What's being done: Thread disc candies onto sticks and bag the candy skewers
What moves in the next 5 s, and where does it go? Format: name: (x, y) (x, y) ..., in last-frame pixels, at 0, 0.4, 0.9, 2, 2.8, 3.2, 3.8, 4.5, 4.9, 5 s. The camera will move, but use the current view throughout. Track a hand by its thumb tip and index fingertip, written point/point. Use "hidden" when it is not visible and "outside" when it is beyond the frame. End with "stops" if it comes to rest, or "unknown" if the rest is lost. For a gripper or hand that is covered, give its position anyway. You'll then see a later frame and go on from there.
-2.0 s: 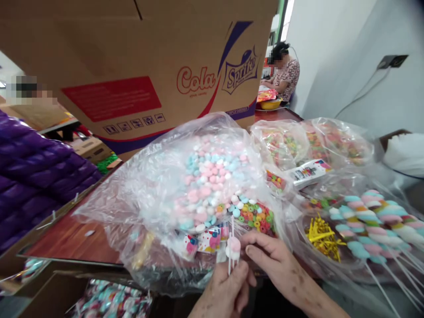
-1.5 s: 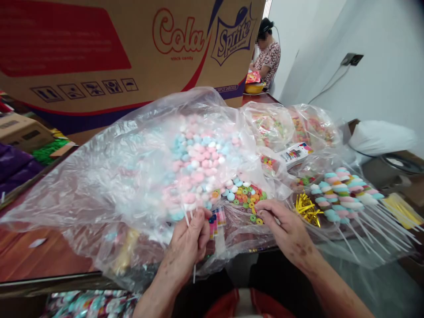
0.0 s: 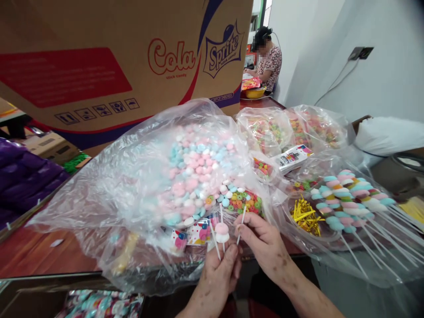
bunch of white sticks with candy skewer: (223, 241) (216, 242) (234, 245) (206, 239) (192, 241) (188, 241) (199, 243) (209, 243) stops
green ring candy: hidden hidden hidden hidden hidden (210, 201) (218, 205) (229, 212) stops
left hand: (237, 242)/(240, 260) (228, 243)/(236, 255) (230, 247)/(236, 270) (208, 242)/(211, 243) (192, 246)/(195, 246) (188, 245)/(192, 245) (197, 252)/(203, 258) (207, 249)/(214, 252) (207, 247)/(215, 240) (207, 248)/(216, 239)
right hand: (238, 225)/(236, 229) (237, 221)/(238, 209) (253, 211)/(250, 216) (232, 212)/(228, 209) (217, 205)/(213, 206) (220, 202)/(213, 199) (217, 207)/(219, 206) (230, 215)/(232, 208) stops

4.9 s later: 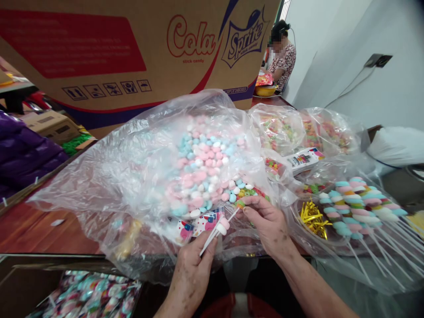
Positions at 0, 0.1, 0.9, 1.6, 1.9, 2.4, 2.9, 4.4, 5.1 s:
bunch of white sticks with candy skewer: (216, 232) (216, 232) (218, 233) (202, 229) (201, 204) (166, 163) (151, 155) (201, 227) (207, 228)
large clear plastic bag of pastel candies: (168, 174) (168, 174) (168, 174) (168, 174) (171, 174) (174, 160) (172, 162) (169, 165) (169, 165)
green ring candy: (240, 204) (239, 204) (239, 209) (212, 209) (213, 186) (175, 146) (161, 138) (212, 206) (218, 209)
orange ring candy: hidden hidden (237, 213) (211, 213) (212, 189) (174, 148) (160, 141) (210, 209) (217, 212)
left hand: (215, 239)/(222, 233) (216, 240)/(223, 232) (219, 241)/(224, 236) (206, 233)/(207, 237) (203, 206)/(209, 212) (168, 167)/(174, 170) (157, 161)/(161, 166) (203, 230)/(205, 247) (210, 232)/(210, 249)
right hand: (244, 208)/(243, 203) (244, 209)/(243, 204) (247, 217)/(238, 208) (236, 200)/(231, 200) (238, 197)/(231, 192) (239, 146)/(241, 132) (232, 172)/(228, 171) (236, 199)/(230, 199) (235, 201)/(229, 199)

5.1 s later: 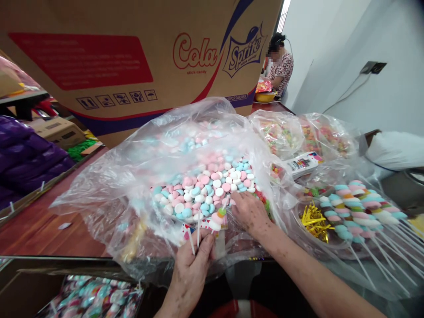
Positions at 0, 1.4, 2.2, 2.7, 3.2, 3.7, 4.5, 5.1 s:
bunch of white sticks with candy skewer: (211, 230) (215, 229) (222, 229) (220, 233) (209, 232) (213, 234) (216, 233) (216, 232)
green ring candy: (222, 212) (227, 215) (229, 215) (224, 223) (215, 219) (218, 221) hidden hidden
blue disc candy: hidden (235, 201) (232, 206) (227, 217) (217, 214) (221, 216) (227, 217) (227, 217)
pink disc candy: hidden (238, 196) (234, 203) (226, 206) (219, 209) (223, 212) (230, 213) (230, 213)
left hand: (214, 234)/(214, 251) (216, 238)/(219, 248) (223, 237)/(225, 239) (223, 239)/(223, 252) (212, 237)/(213, 242) (215, 240)/(216, 249) (218, 240)/(218, 256) (217, 239)/(218, 251)
right hand: (238, 204)/(232, 202) (237, 200)/(234, 194) (240, 210)/(231, 198) (238, 228)/(225, 212) (249, 210)/(248, 212) (240, 210)/(236, 211) (239, 204)/(237, 203) (237, 207)/(231, 204)

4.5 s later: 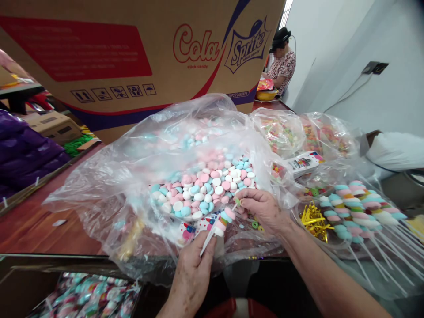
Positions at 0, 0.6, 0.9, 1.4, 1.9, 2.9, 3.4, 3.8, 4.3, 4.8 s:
bunch of white sticks with candy skewer: (215, 232) (215, 232) (218, 233) (215, 237) (202, 234) (198, 233) (200, 234) (205, 235) (213, 238) (216, 238)
blue disc candy: (226, 216) (226, 216) (227, 217) (221, 225) (209, 218) (204, 215) (207, 216) (214, 221) (224, 224) (224, 224)
pink disc candy: (229, 212) (229, 212) (230, 213) (223, 221) (211, 213) (206, 210) (209, 211) (217, 215) (227, 220) (228, 219)
green ring candy: (238, 202) (233, 206) (233, 208) (222, 207) (213, 207) (209, 202) (212, 204) (221, 209) (233, 214) (232, 214)
white disc candy: hidden hidden hidden hidden hidden (235, 220) (233, 221) (235, 217) (237, 205) (234, 209)
left hand: (217, 240)/(217, 255) (215, 238)/(216, 250) (217, 239)/(218, 253) (216, 240)/(216, 257) (204, 239)/(205, 250) (200, 237)/(199, 254) (201, 239)/(203, 248) (207, 242)/(208, 255) (214, 246)/(213, 262) (216, 245)/(215, 264)
right hand: (238, 203)/(236, 202) (237, 206)/(231, 203) (241, 211)/(229, 207) (234, 222)/(218, 211) (221, 190)/(222, 188) (243, 213)/(233, 206) (239, 222)/(232, 223) (241, 219)/(236, 219) (241, 205)/(245, 201) (237, 210)/(238, 207)

